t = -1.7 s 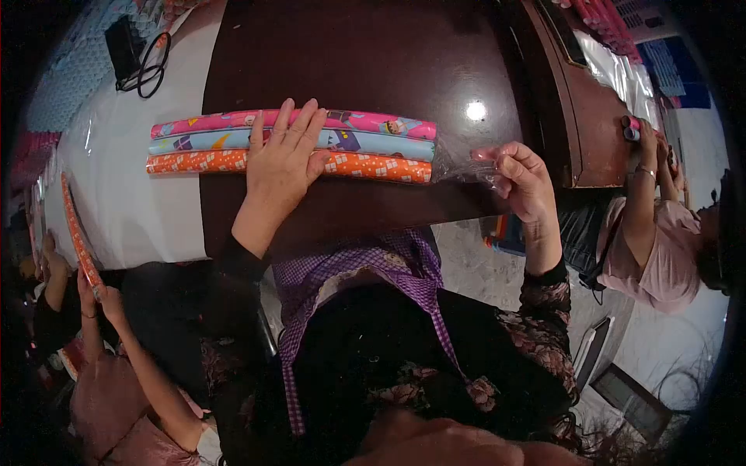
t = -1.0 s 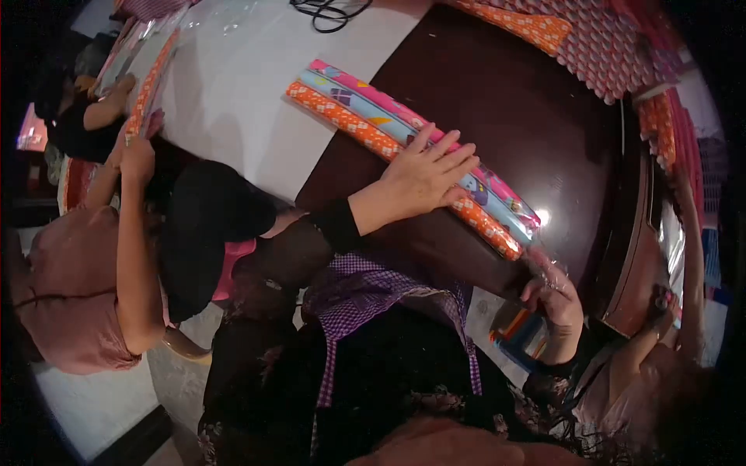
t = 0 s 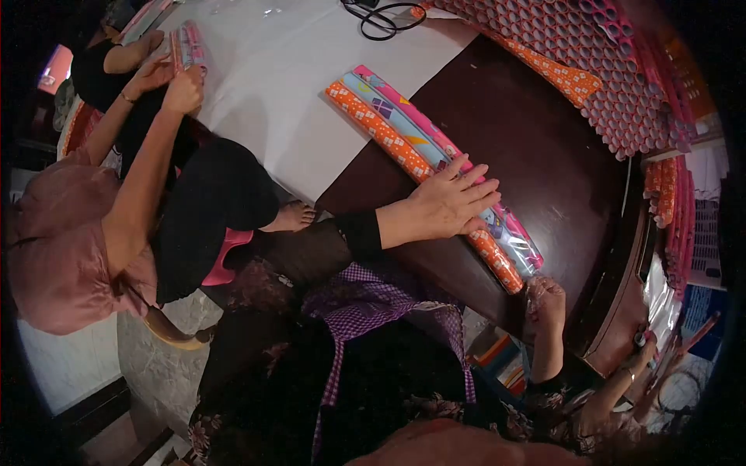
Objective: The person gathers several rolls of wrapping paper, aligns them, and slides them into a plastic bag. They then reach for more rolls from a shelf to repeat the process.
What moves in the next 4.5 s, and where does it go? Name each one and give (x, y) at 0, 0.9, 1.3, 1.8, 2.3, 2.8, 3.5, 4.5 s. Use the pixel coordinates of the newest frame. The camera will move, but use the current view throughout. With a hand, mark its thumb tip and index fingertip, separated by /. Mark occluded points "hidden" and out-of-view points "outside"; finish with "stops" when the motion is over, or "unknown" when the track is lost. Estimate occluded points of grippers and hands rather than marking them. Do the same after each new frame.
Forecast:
bagged bundle of three wrapping paper rolls: (436, 168) (435, 165) (439, 170) (435, 167) (434, 169) (489, 202) (450, 178) (461, 215)
left hand: (483, 227)/(494, 196) (482, 225)/(494, 195) (479, 224)/(496, 194) (479, 224)/(495, 194) (480, 226)/(496, 196) (480, 223)/(498, 197) (478, 224)/(495, 196) (464, 203)/(467, 167)
right hand: (531, 279)/(529, 285) (535, 271)/(538, 280) (532, 279)/(529, 288) (516, 287)/(515, 297) (522, 282)/(526, 294) (550, 295)/(547, 301) (507, 294)/(549, 250) (527, 259)/(531, 254)

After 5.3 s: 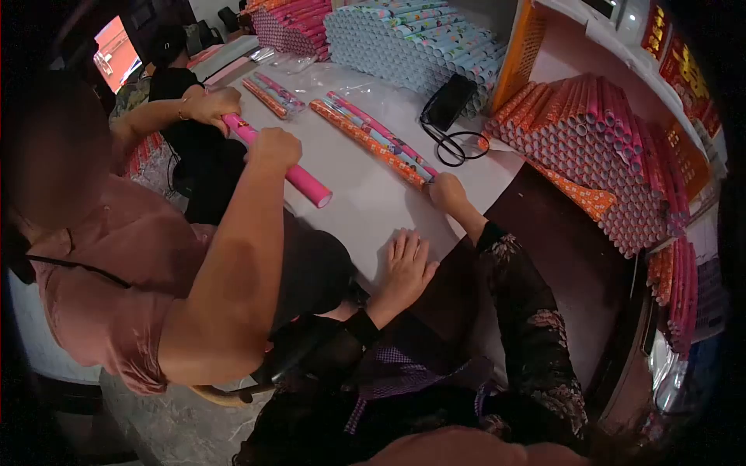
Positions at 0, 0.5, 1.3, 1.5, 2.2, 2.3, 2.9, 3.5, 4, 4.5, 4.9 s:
bagged bundle of three wrapping paper rolls: (368, 135) (355, 118) (337, 122) (343, 125) (330, 110) stops
stack of clear plastic bags: hidden hidden hidden hidden hidden hidden hidden hidden (611, 61) (612, 49) (595, 179)
left hand: (433, 262)/(426, 239) (453, 272)/(446, 253) (475, 278)/(473, 261) (470, 273)/(471, 256) (446, 252)/(443, 237) (443, 251)/(439, 237) (442, 251)/(439, 242) (515, 246)/(514, 237) (510, 247)/(509, 238) (509, 246)/(509, 237) (505, 228)/(506, 226)
right hand: (430, 189)/(437, 187) (396, 154)/(408, 153) (381, 147)/(382, 147) (392, 162)/(393, 149) (494, 239)/(495, 228) (517, 272)/(518, 262) (540, 284)/(541, 277) (638, 78)/(642, 80) (617, 62)/(620, 64) (640, 57)/(640, 54) (610, 174)/(606, 172)

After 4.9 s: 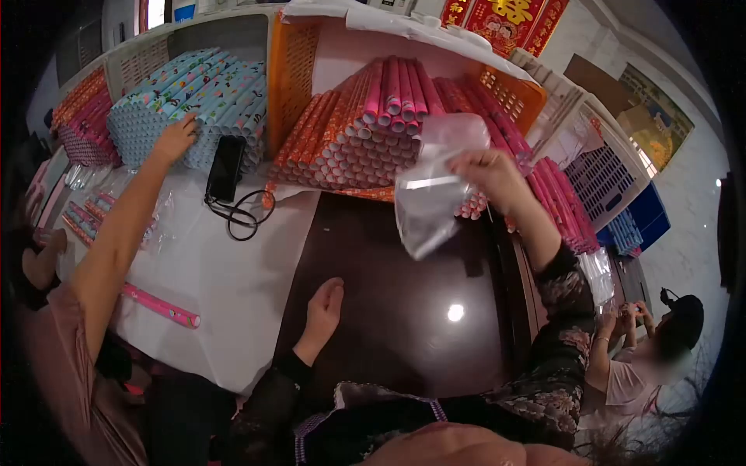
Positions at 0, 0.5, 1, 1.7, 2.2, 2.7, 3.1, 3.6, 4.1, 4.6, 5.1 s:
stack of clear plastic bags: (436, 181) (394, 269) (384, 266) (378, 263) (371, 255) (374, 260) (376, 259) (386, 264) (386, 264) (386, 264) (377, 267)
thin bunch of clear plastic bags: hidden hidden hidden hidden hidden (423, 13) (454, 16) (380, 313) (370, 346) (424, 323) (468, 262)
left hand: (338, 288)/(340, 281) (339, 285)/(339, 277) (365, 308)/(356, 284) (346, 293)/(341, 281) (340, 291)/(337, 279) (340, 295)/(338, 283) (343, 295)/(341, 284) (346, 297)/(361, 284) (347, 334)/(344, 323) (372, 309)/(367, 302) (353, 290)/(337, 273)
right hand: (457, 168)/(451, 165) (426, 240)/(420, 229) (430, 311)/(425, 302) (475, 38)/(481, 37) (414, 20)/(426, 21) (449, 14)/(454, 17) (466, 7)/(461, 5) (387, 317)/(386, 314) (406, 327)/(407, 312) (435, 302)/(428, 297) (476, 266)/(472, 263)

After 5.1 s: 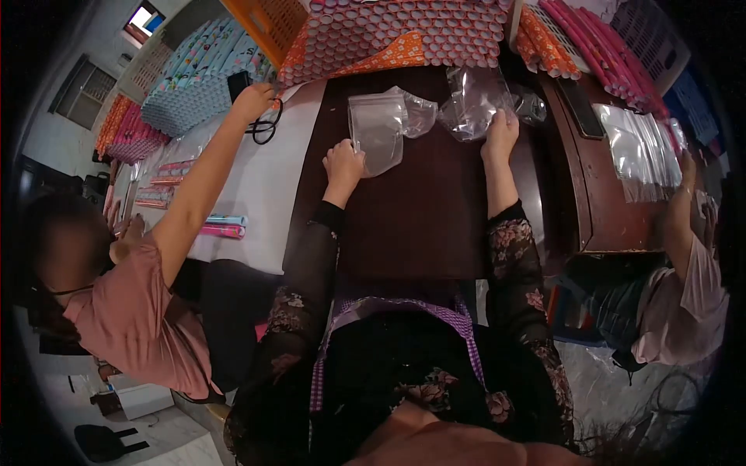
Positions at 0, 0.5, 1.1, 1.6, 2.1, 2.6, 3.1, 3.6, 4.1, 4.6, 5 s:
stack of clear plastic bags: (384, 126) (369, 142) (397, 169) (385, 119) (391, 99) (390, 105) stops
thin bunch of clear plastic bags: (481, 104) (451, 90) stops
single long clear plastic bag: hidden hidden hidden (511, 126) (476, 115) (466, 124) (448, 141) (441, 151) (403, 147) (343, 173) (351, 208)
left hand: (362, 153)/(345, 141) (332, 163)/(335, 173) (379, 200)/(373, 181) (338, 129)/(343, 124) (378, 95)/(364, 94) (406, 88)/(403, 88) (435, 116)/(441, 114) (430, 135)/(426, 139) (333, 90)/(340, 95) (206, 147)/(214, 146) (222, 167)/(228, 166)
right hand: (495, 108)/(494, 107) (458, 117)/(463, 113) (422, 138)/(414, 137) (548, 124)/(543, 126) (537, 120)/(535, 116) (496, 117)/(494, 121) (455, 147)/(453, 145) (452, 151)/(450, 152) (436, 176)/(431, 171) (452, 135)/(456, 132) (437, 158)/(437, 155)

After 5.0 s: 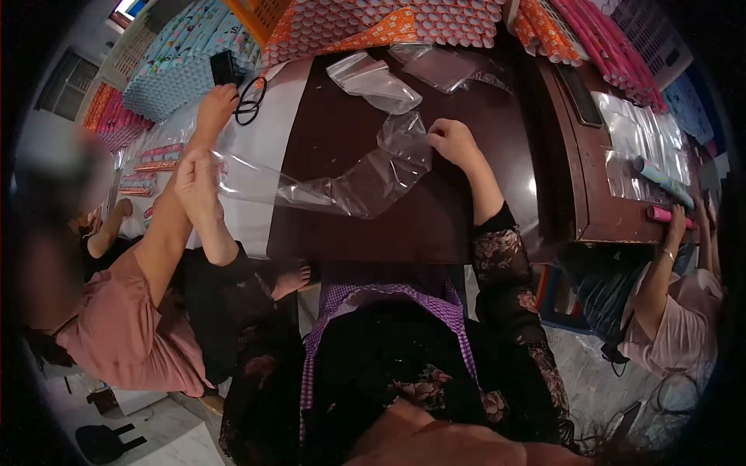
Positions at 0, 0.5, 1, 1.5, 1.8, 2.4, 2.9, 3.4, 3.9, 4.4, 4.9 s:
single long clear plastic bag: (338, 190) (408, 186) (402, 184) (407, 197) (407, 220) (393, 242) (352, 238) (333, 128) (303, 102) (340, 120) (353, 136)
left hand: (202, 151)/(208, 149) (361, 130)/(362, 122) (380, 122)/(382, 130) (395, 123)/(382, 145) (392, 128)/(399, 151) (373, 179)/(360, 194) (394, 227)/(353, 200) (239, 112)/(238, 111) (253, 155)/(229, 136) (306, 134)/(302, 111) (295, 159)/(294, 133)
right hand: (427, 137)/(428, 134) (437, 127)/(435, 128) (439, 125)/(437, 126) (435, 127)/(428, 125) (390, 163)/(397, 154) (392, 173)/(393, 165) (406, 157)/(399, 151) (536, 127)/(503, 166) (408, 71)/(403, 74) (400, 101)/(400, 112) (415, 128)/(419, 139)

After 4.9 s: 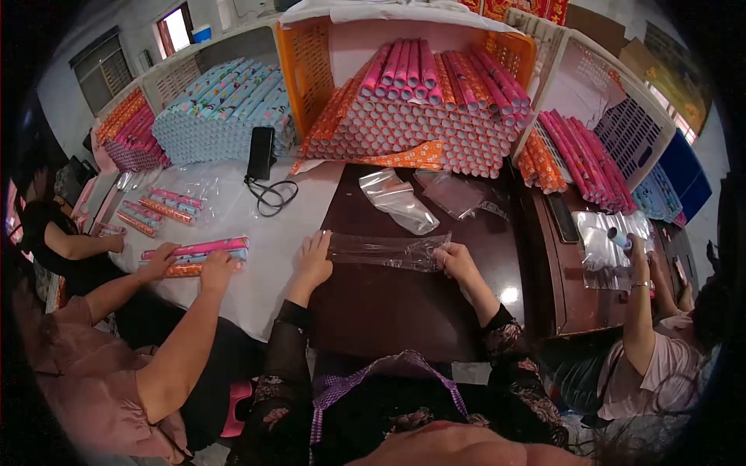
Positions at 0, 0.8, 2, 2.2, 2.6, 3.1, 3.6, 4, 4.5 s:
single long clear plastic bag: (385, 250) (368, 253) stops
pink patterned wrapping paper roll: hidden hidden (426, 58) (447, 68) (466, 95) (399, 205) (368, 221) (367, 221) (373, 271)
left hand: (323, 257)/(326, 234) (360, 262)/(348, 240) (360, 262)/(346, 239) (360, 262)/(347, 239) (359, 260)/(347, 236) (379, 187)/(391, 186) (375, 215)/(377, 215) (375, 222)/(380, 222) (342, 241)/(382, 223)
right hand: (433, 250)/(434, 259) (442, 226)/(445, 232) (427, 73)/(439, 76) (452, 71)/(454, 77) (496, 129)/(489, 129) (467, 304)/(454, 289) (425, 311)/(435, 275) (417, 302)/(421, 280) (426, 334)/(399, 335)

